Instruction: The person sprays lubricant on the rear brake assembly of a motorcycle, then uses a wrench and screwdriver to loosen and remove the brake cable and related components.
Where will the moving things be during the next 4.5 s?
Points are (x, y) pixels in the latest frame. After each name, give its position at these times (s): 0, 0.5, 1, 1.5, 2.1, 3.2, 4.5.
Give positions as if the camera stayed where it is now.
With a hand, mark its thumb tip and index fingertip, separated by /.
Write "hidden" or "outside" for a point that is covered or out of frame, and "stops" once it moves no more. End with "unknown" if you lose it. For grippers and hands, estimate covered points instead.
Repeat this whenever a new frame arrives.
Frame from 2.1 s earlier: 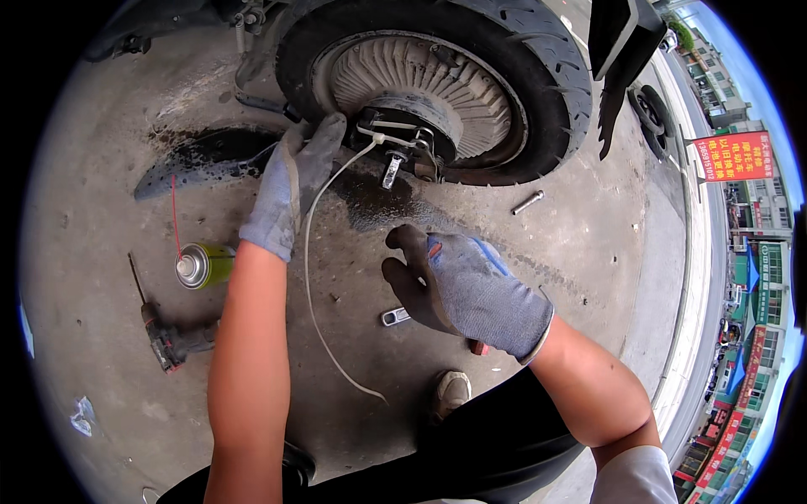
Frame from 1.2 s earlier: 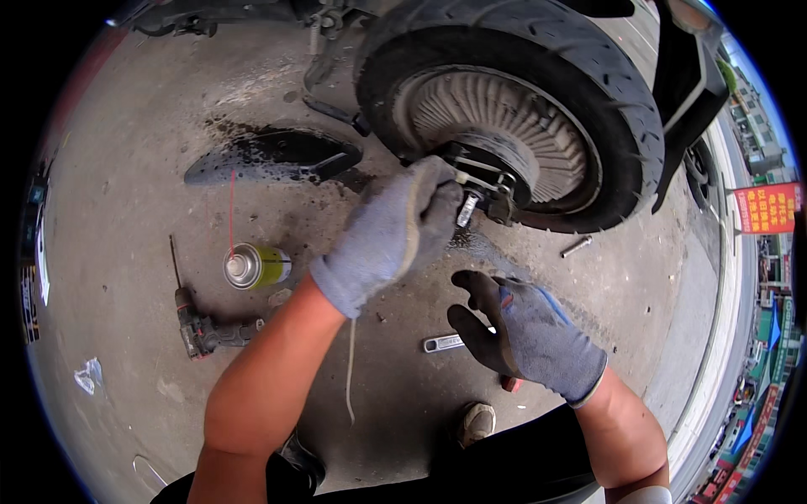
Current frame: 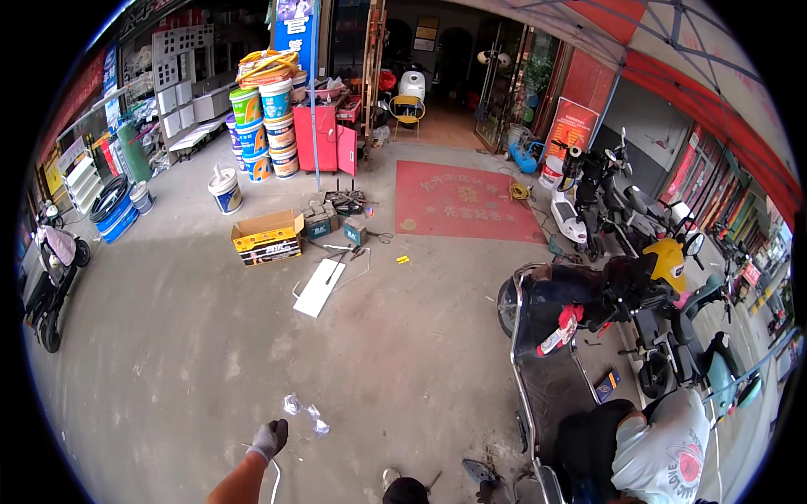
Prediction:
left hand: (274, 428)/(273, 438) (269, 451)/(276, 460) (282, 300)/(283, 306) (309, 275)/(311, 282) (389, 230)/(395, 232) (418, 289)/(422, 294) (504, 479)/(500, 478)
right hand: (480, 479)/(474, 486) (427, 357)/(433, 364) (416, 236)/(421, 242) (422, 224)/(427, 227) (326, 206)/(326, 206) (342, 209)/(342, 212) (270, 444)/(273, 439)

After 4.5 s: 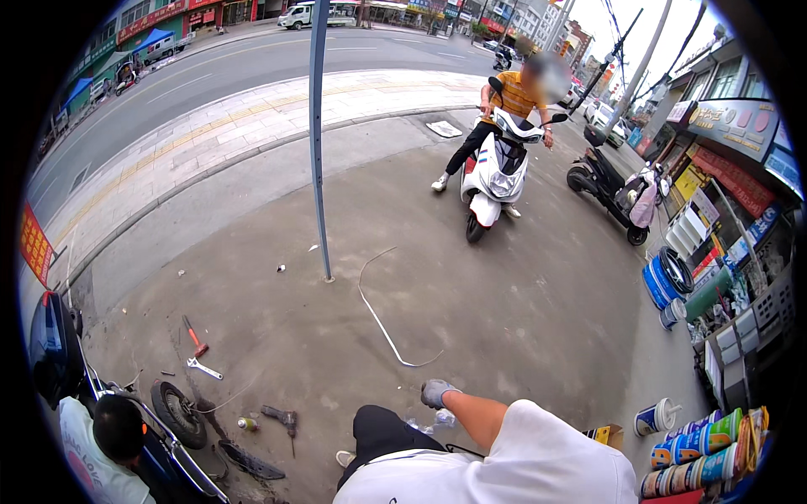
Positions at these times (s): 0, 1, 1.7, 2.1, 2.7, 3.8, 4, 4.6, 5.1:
long white zip tie: (221, 406) (221, 406) (225, 419) (223, 427) (223, 432) (224, 433) (224, 434) (223, 432) (222, 427)
long thin screwdriver: hidden (201, 330) (196, 409) stops
left hand: (238, 487)/(241, 486) (243, 433)/(252, 436) (195, 419)/(198, 422) (192, 418)/(194, 420) stops
right hand: (424, 399)/(425, 404) (202, 328)/(204, 332) (197, 405)/(198, 410) stops

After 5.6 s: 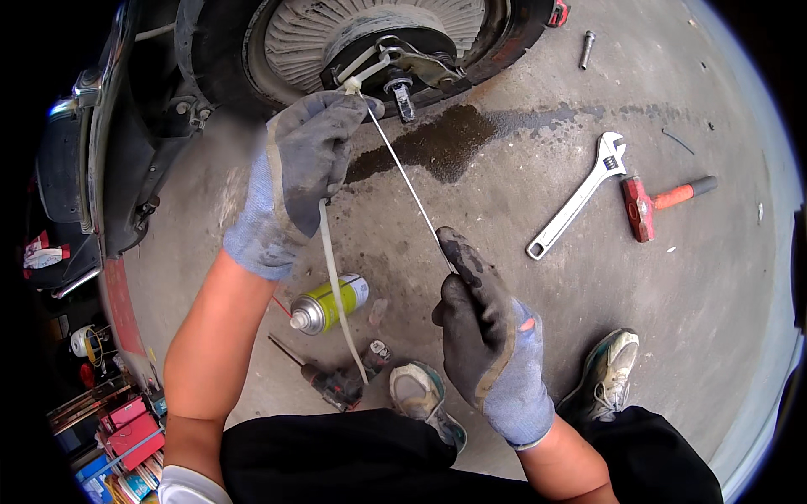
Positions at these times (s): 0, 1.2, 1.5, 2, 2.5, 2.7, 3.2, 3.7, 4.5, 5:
long white zip tie: (325, 233) (303, 240) (347, 213) (393, 197) (547, 147) (566, 121) (506, 160) (539, 136) (439, 118) (439, 98)
long thin screwdriver: (419, 204) (395, 203) (402, 196) (418, 212) (539, 158) (548, 145) (524, 156) (514, 134) (392, 49) (344, 27)
left hand: (348, 103)/(368, 109) (347, 118)/(367, 114) (305, 91)/(357, 82) (346, 99)/(366, 93) (405, 81)/(416, 79) (415, 78)/(421, 74) (323, 145)/(335, 130) (357, 128)/(375, 117) (319, 114)/(325, 113) (333, 104)/(339, 127)
right hand: (450, 300)/(447, 263) (426, 277)/(398, 254) (435, 265)/(405, 249) (457, 270)/(421, 273) (606, 200)/(565, 221) (623, 179)/(590, 200) (551, 155)/(522, 185) (573, 149)/(548, 176) (465, 87)/(458, 79) (397, 64)/(398, 46)

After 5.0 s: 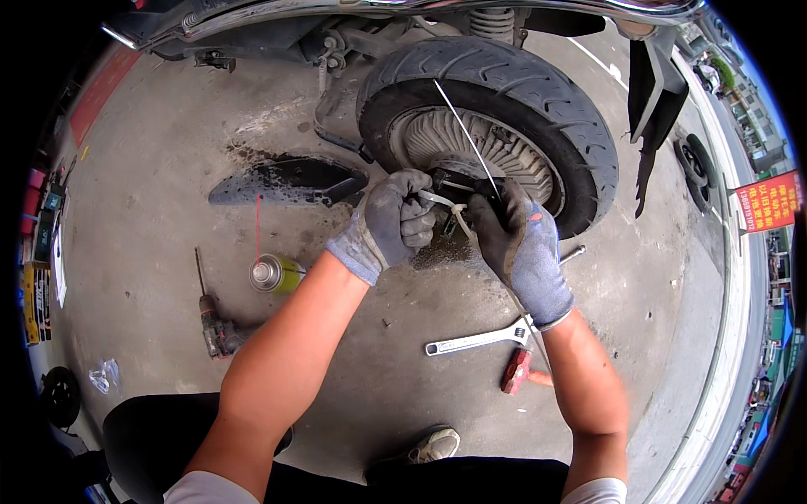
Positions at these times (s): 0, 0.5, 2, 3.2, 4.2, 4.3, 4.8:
long white zip tie: (473, 237) hidden hidden hidden (518, 224) (488, 205) (459, 273)
long thin screwdriver: (477, 151) (441, 178) (405, 150) (419, 199) (549, 189) (516, 193) (541, 343)
left hand: (419, 174)/(412, 196) (436, 199)/(440, 187) (437, 180)/(449, 163) (454, 198)/(455, 169) (480, 230)/(475, 207) (478, 231)/(474, 205) (398, 190)/(397, 167)
right hand: (475, 203)/(484, 190) (466, 232)/(472, 204) (455, 188)/(452, 162) (482, 221)/(469, 183) (522, 224)/(520, 219) (506, 228)/(505, 219) (548, 352)/(550, 348)

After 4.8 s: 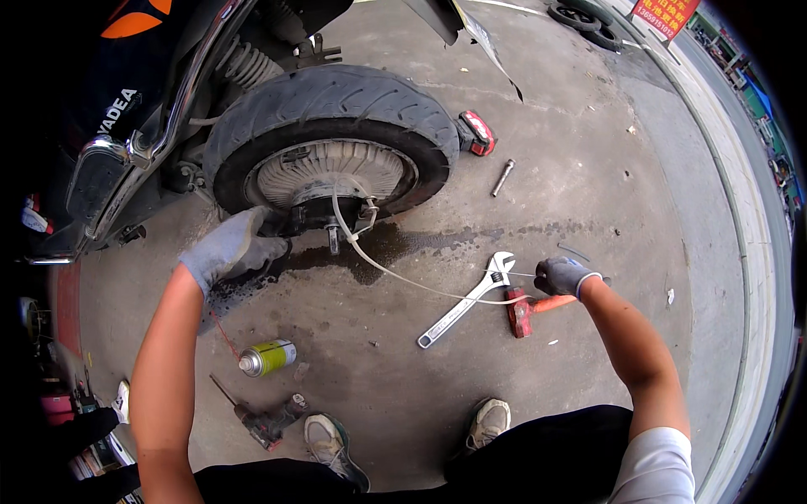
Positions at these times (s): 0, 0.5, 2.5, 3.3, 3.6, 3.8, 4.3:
round drum brake plate with shoes: (325, 214) (332, 216) (271, 322) (269, 380) (252, 395) (245, 404) (259, 401)
long white zip tie: (385, 271) (374, 188) (311, 358) (335, 362) (319, 398) (320, 427) (328, 393)
left hand: (287, 245)/(282, 226) (315, 235)/(287, 225) (260, 364)/(235, 341) (278, 448)/(253, 402) (272, 466)/(252, 431) (266, 446)/(262, 423) (280, 442)/(295, 444)
right hand: (539, 278)/(540, 273) (371, 200)/(384, 208) (308, 321)/(296, 313) (297, 377)/(299, 346) (278, 388)/(273, 359) (279, 385)/(263, 350) (270, 379)/(273, 371)

